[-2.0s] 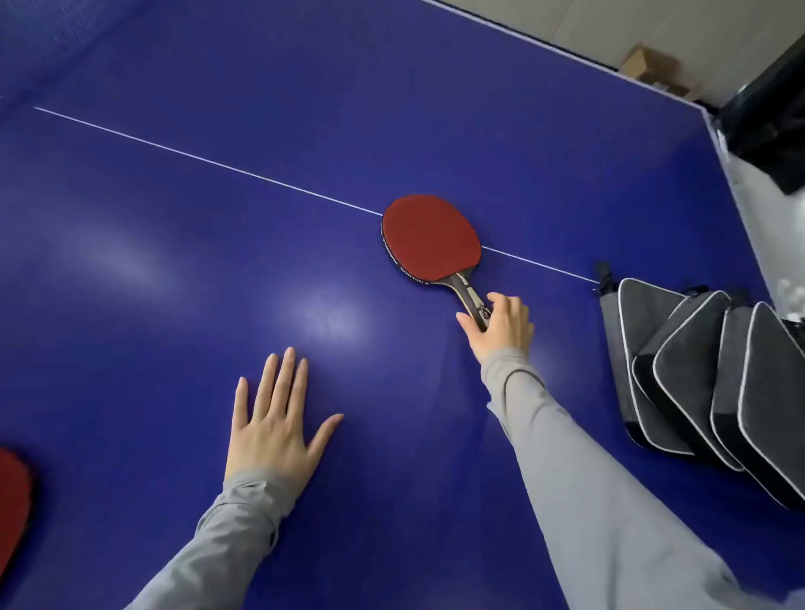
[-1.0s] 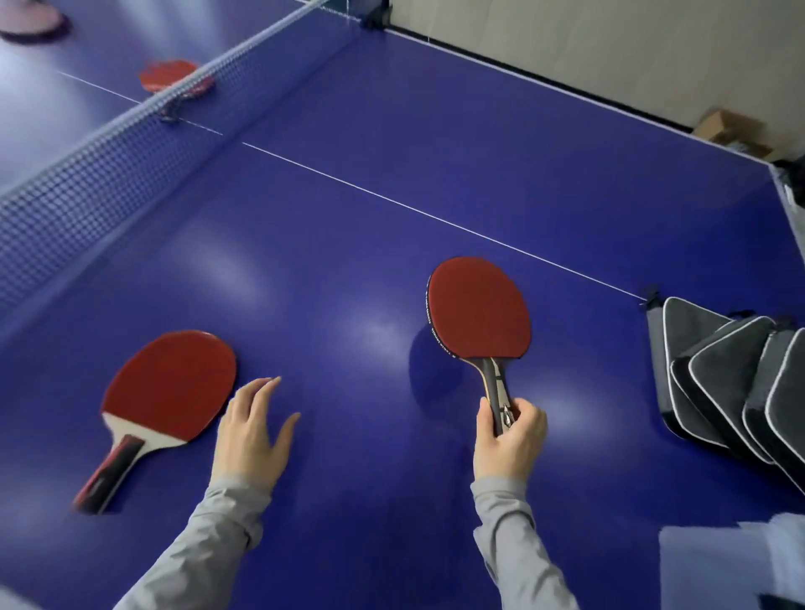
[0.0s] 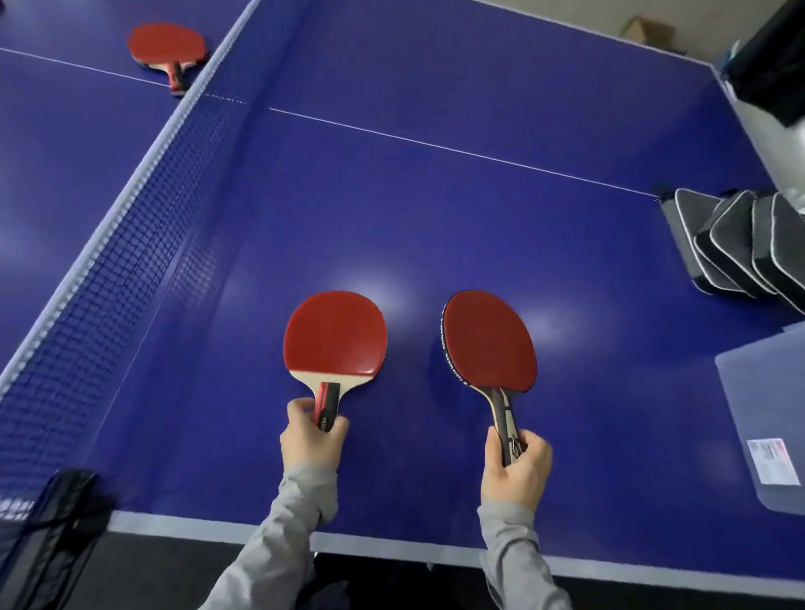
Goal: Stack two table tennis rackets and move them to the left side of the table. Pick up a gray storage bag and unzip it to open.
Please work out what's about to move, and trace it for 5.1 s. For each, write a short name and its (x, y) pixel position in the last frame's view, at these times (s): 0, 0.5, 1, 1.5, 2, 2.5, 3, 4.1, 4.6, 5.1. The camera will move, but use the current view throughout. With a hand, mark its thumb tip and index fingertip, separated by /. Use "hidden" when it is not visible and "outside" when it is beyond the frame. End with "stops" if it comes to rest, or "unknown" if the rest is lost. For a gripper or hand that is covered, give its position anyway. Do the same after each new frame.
red racket with gray-black handle: (491, 353) (470, 365) (401, 367) (390, 368) (387, 367) (396, 370) (323, 350) (184, 346) stops
red racket with red-black handle: (335, 347) (383, 374) (378, 401) (384, 395) (381, 393) (363, 388) (305, 375) (207, 375) (201, 367) (201, 367)
left hand: (337, 419)/(318, 408) (393, 459)/(373, 442) (413, 487)/(385, 443) (410, 495)/(384, 441) (412, 450)/(372, 438) (384, 454)/(379, 444) (310, 434)/(301, 426) (188, 445)/(155, 426) (311, 404)/(287, 375) (585, 414)/(567, 352)
right hand: (489, 431)/(508, 438) (468, 448)/(488, 454) (404, 440)/(428, 441) (378, 442)/(400, 446) (483, 448)/(494, 444) (505, 458)/(510, 449) (472, 446)/(476, 437) (390, 433)/(402, 417) (464, 439)/(483, 417) (724, 484)/(741, 447)

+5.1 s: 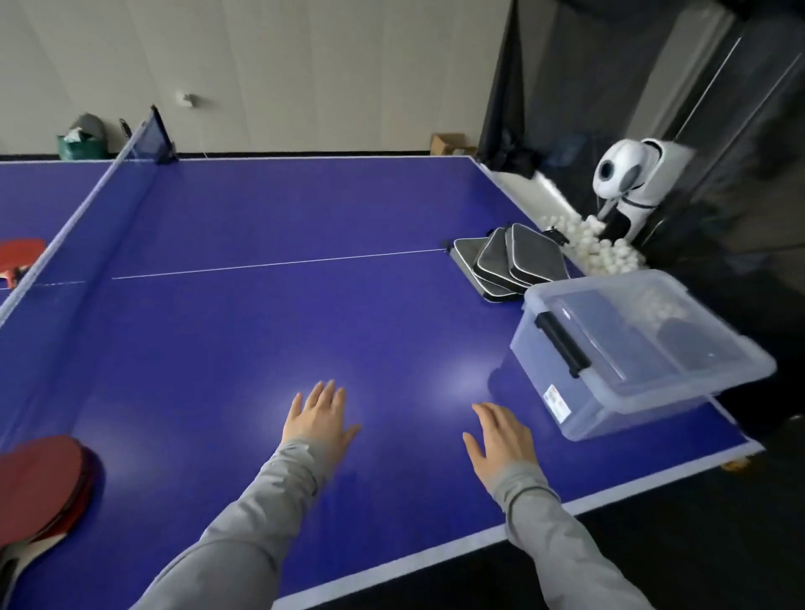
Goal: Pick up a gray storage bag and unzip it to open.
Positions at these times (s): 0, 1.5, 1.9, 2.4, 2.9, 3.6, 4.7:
gray zippered racket bag with white piping: (536, 255) (536, 255) (536, 255) (535, 260) (541, 245) (566, 250) (315, 380)
left hand: (360, 416)/(341, 377) (565, 286)/(535, 281) (586, 274)/(532, 287) (572, 277)/(533, 296) (577, 274)/(536, 294) (512, 252)/(504, 256) (297, 376)/(268, 348)
right hand: (466, 426)/(475, 397) (625, 271)/(623, 255) (577, 252)/(579, 245) (543, 269)/(557, 272) (556, 247)/(566, 234) (601, 247)/(605, 216) (311, 295)/(301, 290)

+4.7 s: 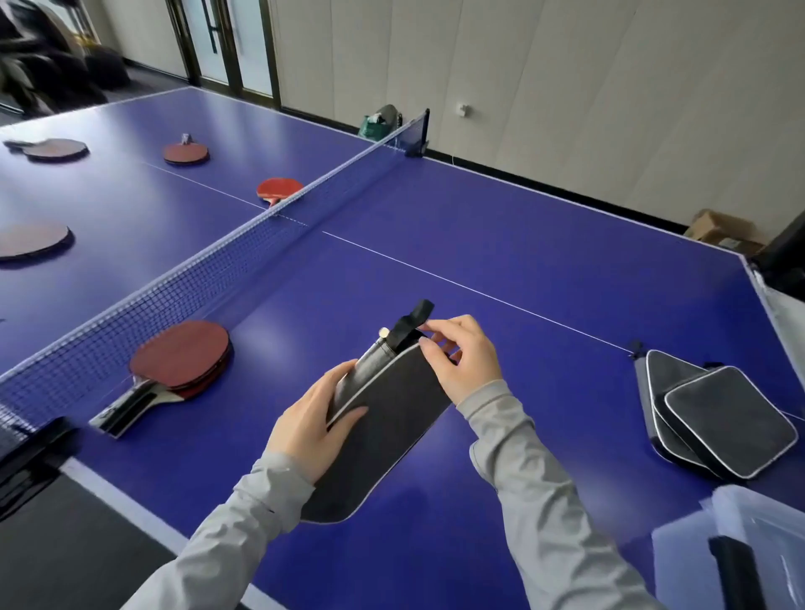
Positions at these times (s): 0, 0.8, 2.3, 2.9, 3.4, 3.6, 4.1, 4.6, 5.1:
gray zippered racket bag with white piping: (377, 425) (332, 365) (326, 363) (330, 357) (329, 356) (333, 357) (341, 378) (368, 413) (361, 416)
left hand: (364, 409)/(355, 366) (331, 358)/(335, 317) (298, 311)/(291, 298) (293, 325)/(276, 329) (295, 342)/(273, 354) (301, 340)/(278, 351) (307, 345)/(288, 340) (342, 380)/(326, 364) (375, 397)/(377, 374)
right hand: (422, 340)/(416, 329) (384, 311)/(386, 309) (411, 390)/(406, 387) (388, 450)/(385, 441) (329, 440)/(327, 439) (319, 434)/(318, 434) (410, 439)/(408, 433) (393, 441)/(395, 423) (351, 439)/(371, 417)

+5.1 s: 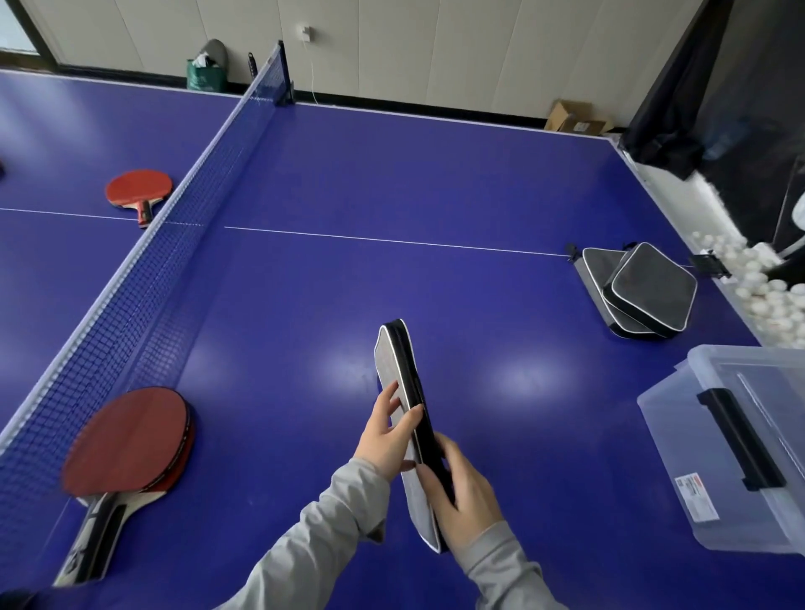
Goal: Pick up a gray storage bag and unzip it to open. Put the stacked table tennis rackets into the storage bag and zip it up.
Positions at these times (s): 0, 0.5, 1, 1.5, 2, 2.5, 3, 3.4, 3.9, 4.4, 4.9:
red racket with gray-black handle: (121, 455) (121, 455) (121, 455) (121, 455) (121, 455) (121, 455) (124, 453) (120, 451) (161, 431) (395, 434) (474, 441)
red racket with red-black handle: (135, 479) (135, 479) (135, 479) (135, 479) (135, 479) (135, 479) (144, 475) (144, 473) (183, 454) (394, 458) (454, 461)
gray zippered racket bag with white piping: (410, 430) (409, 439) (392, 466) stops
left hand: (417, 405)/(400, 378) (376, 412)/(373, 382) (291, 454)/(289, 426) (380, 504)/(351, 448) (360, 503)/(342, 447) (131, 529)/(77, 515) (125, 530)/(95, 534) (129, 527)/(103, 542) (172, 511)/(143, 522) (389, 521)/(369, 520) (455, 518)/(436, 516)
right hand: (419, 460)/(422, 427) (444, 453)/(441, 431) (516, 500)/(517, 481) (435, 493)/(440, 447) (437, 497)/(444, 448) (428, 492)/(455, 449) (445, 491)/(462, 446) (452, 493)/(471, 450) (471, 495)/(490, 452) (509, 506)/(525, 463) (509, 521)/(519, 477)

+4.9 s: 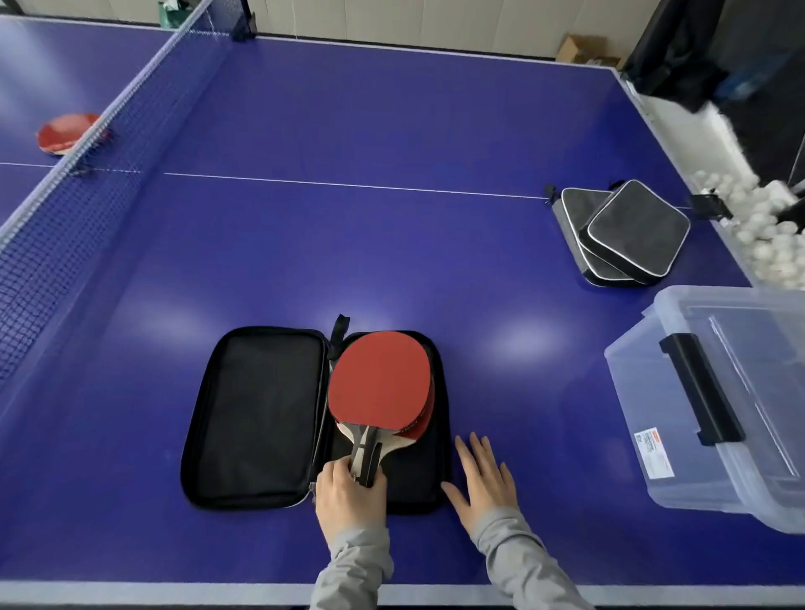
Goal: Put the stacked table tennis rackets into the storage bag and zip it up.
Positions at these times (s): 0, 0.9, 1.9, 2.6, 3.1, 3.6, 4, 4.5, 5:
red racket with gray-black handle: (379, 391) (382, 382) (339, 371) (339, 371) hidden hidden hidden hidden hidden
gray zippered racket bag with white piping: (317, 420) (317, 420) (324, 420) (365, 402) (387, 414) (392, 420) (401, 426) (411, 424) (365, 333)
left hand: (382, 474)/(362, 472) (400, 499)/(369, 452) (198, 469)/(186, 468) (370, 478)/(367, 451) (319, 427)/(300, 411) (362, 400)/(340, 401) (375, 407)/(350, 397) (395, 412)/(370, 404) (350, 335)/(324, 345)
right hand: (444, 477)/(460, 433) (442, 479)/(454, 439) (442, 479)/(451, 439) (407, 405)/(408, 409) (435, 422)/(445, 421) (440, 431)/(446, 412) (459, 429)/(452, 405) (477, 418)/(483, 392) (385, 435)/(415, 429)

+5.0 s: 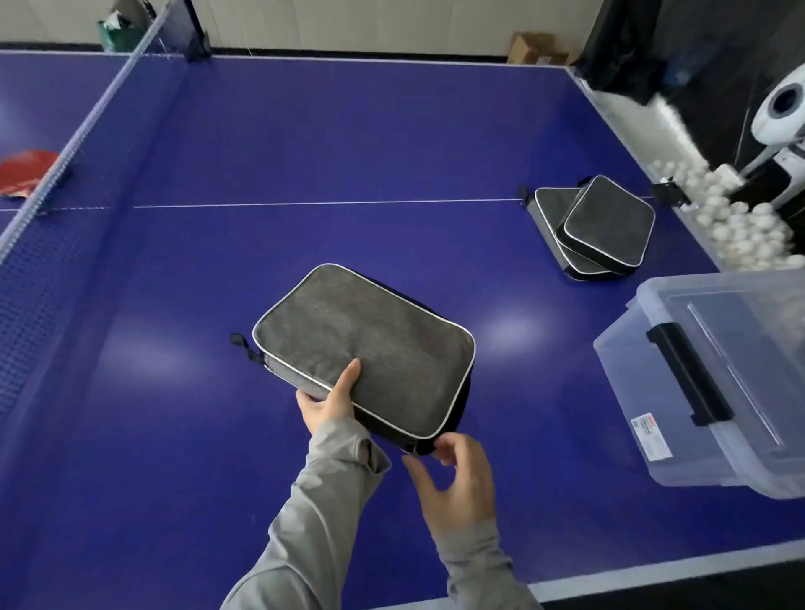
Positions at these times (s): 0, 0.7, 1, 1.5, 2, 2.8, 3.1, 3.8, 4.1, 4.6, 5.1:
gray zippered racket bag with white piping: (366, 353) (326, 341) (327, 337) (337, 340) (340, 337) (357, 371) (359, 372) (348, 395) (350, 402) (342, 406) (344, 390)
left hand: (356, 360)/(329, 372) (318, 348)/(287, 363) (311, 343)/(284, 358) (313, 343)/(281, 344) (309, 345)/(283, 325) (313, 386)/(298, 339) (312, 394)/(299, 337) (306, 404)/(295, 345) (309, 419)/(299, 359) (306, 431)/(290, 369) (302, 429)/(283, 356)
right hand: (403, 456)/(432, 447) (400, 441)/(407, 446) (435, 421)/(444, 423) (463, 364)/(471, 366) (450, 323)/(458, 323) (435, 305)/(436, 300) (440, 300)/(438, 295) (446, 304)/(449, 309) (458, 331)/(450, 324) (446, 351)/(451, 356) (457, 316)/(463, 325)

